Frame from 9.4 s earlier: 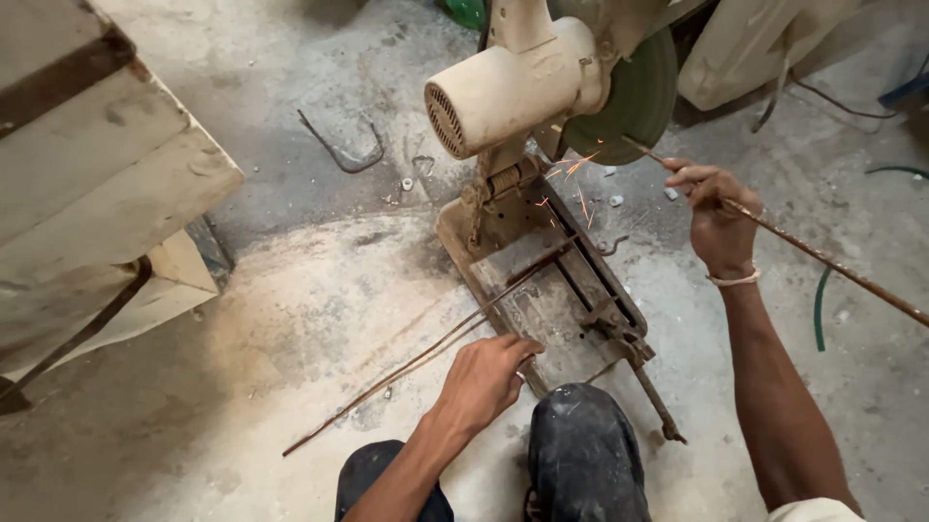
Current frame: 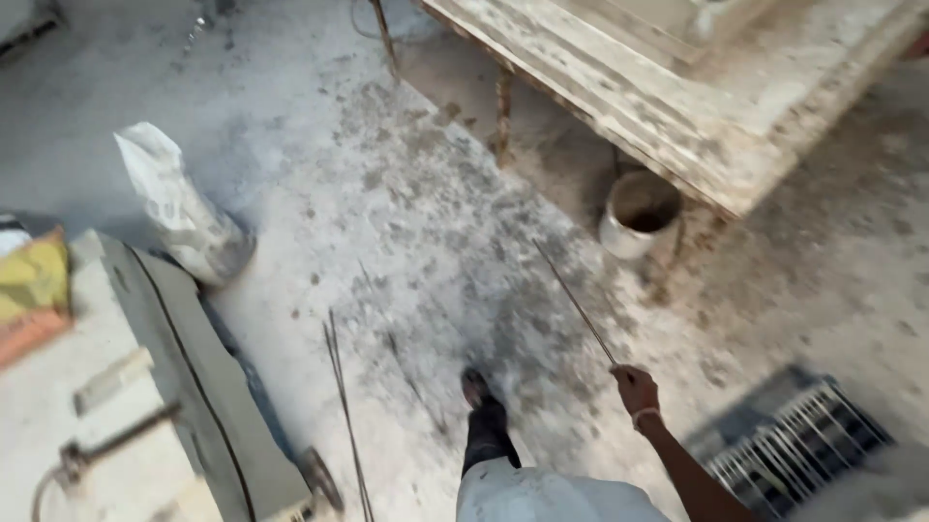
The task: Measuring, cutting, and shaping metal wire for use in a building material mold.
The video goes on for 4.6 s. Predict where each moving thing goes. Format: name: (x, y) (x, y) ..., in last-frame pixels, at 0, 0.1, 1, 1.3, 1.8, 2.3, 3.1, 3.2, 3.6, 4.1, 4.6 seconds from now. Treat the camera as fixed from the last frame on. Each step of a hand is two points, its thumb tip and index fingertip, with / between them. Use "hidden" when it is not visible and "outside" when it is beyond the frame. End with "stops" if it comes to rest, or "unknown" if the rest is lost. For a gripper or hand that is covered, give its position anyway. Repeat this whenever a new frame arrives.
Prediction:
thin rusty metal rod: (592, 331) (568, 316) (438, 54) outside outside outside outside outside stops
right hand: (617, 376)/(615, 378) (587, 341)/(586, 344) (445, 71)/(447, 82) outside/(433, 3) outside outside outside outside outside outside outside

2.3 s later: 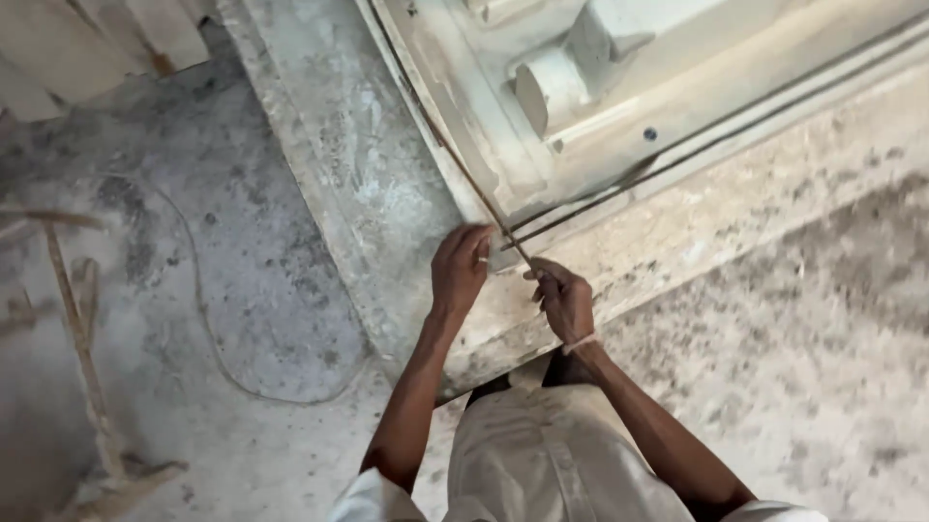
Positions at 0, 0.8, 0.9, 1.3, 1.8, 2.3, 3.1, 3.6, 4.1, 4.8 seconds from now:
thin rusty metal rod: (491, 212) (475, 204) (474, 204) (472, 202) (474, 203) (482, 218) (457, 214) (430, 368) (451, 482) (554, 399)
left hand: (485, 245)/(490, 230) (491, 254)/(503, 244) (492, 254)/(502, 244) (492, 254)/(502, 247) (498, 253)/(504, 246) (496, 254)/(502, 246) (491, 262)/(495, 256) (424, 384)/(423, 376) (464, 489)/(463, 480) (541, 401)/(545, 393)
right hand: (546, 275)/(534, 262) (514, 273)/(514, 265) (512, 274)/(512, 264) (510, 272)/(510, 264) (538, 280)/(536, 267) (642, 308)/(637, 300) (551, 324)/(539, 305) (516, 369)/(497, 364) (522, 477)/(513, 463) (573, 402)/(563, 399)

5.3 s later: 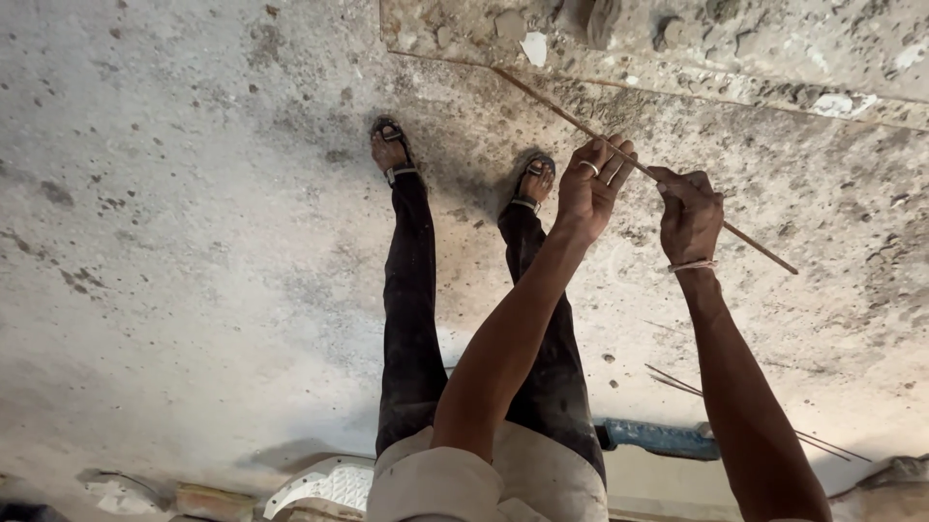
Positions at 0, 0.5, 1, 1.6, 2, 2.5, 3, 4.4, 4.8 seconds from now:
thin rusty metal rod: (643, 168) (631, 149) (522, 80) (506, 92) (503, 88) (468, 39) (462, 48) (486, 69) (464, 42)
left hand: (595, 144)/(604, 137) (582, 127)/(585, 137) (459, 72)/(457, 51) (452, 56)/(456, 44) (418, 36)/(470, 52) (455, 32)/(469, 77) (468, 70)/(468, 107) (478, 164)/(485, 172) (282, 98)/(296, 77)
right hand: (663, 183)/(654, 167) (643, 154)/(633, 142) (528, 87)/(512, 70) (510, 100)/(504, 81) (510, 98)/(513, 99) (480, 133)/(482, 128) (407, 154)/(427, 144) (429, 171)/(426, 168) (421, 126)/(400, 133)

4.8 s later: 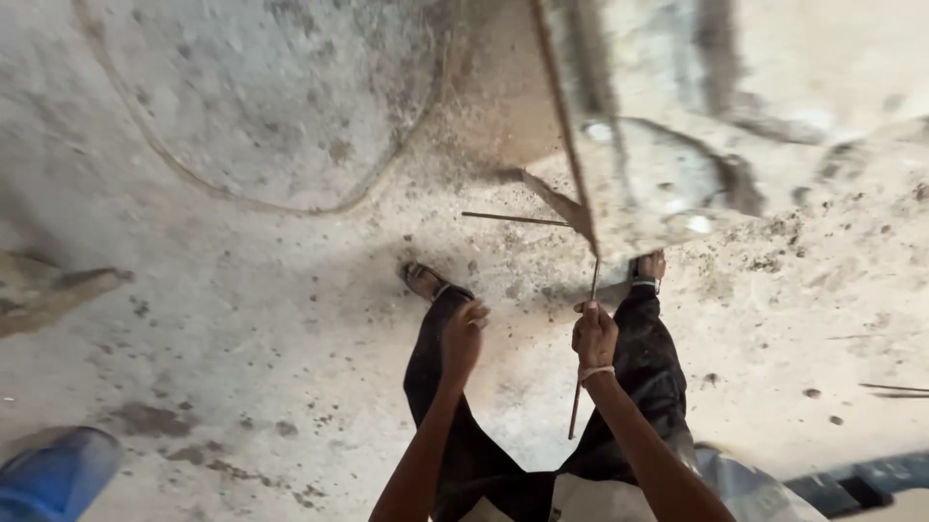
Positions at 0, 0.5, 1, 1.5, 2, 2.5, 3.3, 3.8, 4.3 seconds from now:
thin rusty metal rod: (595, 235) (755, 247) outside hidden hidden hidden hidden outside outside
left hand: (478, 321)/(480, 302) (560, 392)/(558, 373) outside unknown
right hand: (591, 301)/(574, 311) (754, 292)/(744, 288) outside unknown

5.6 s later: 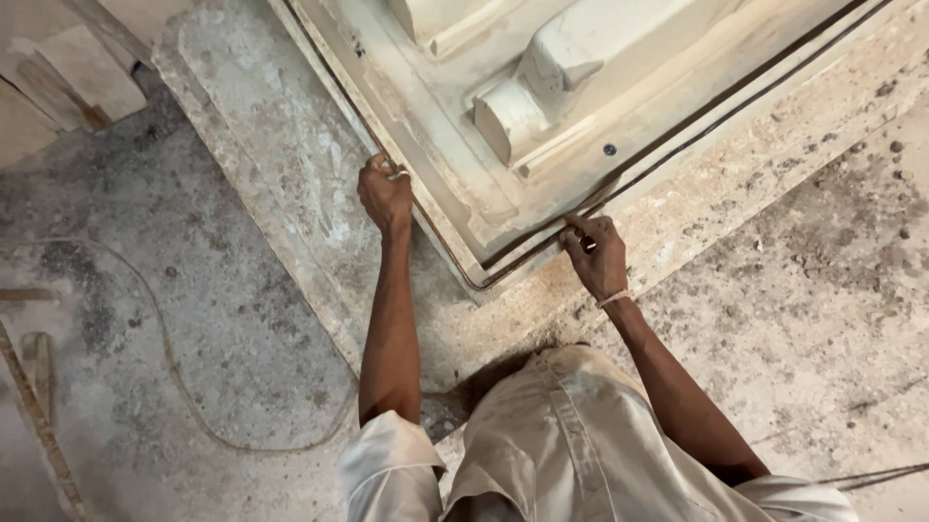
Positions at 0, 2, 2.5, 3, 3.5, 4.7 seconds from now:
thin rusty metal rod: (470, 280) (471, 305) (471, 305) (471, 305) hidden hidden
right hand: (566, 233)/(569, 216) (652, 465)/(647, 455) (646, 451)/(642, 449) (533, 482)/(534, 478) (391, 468)/(395, 471) (115, 202)/(124, 202)

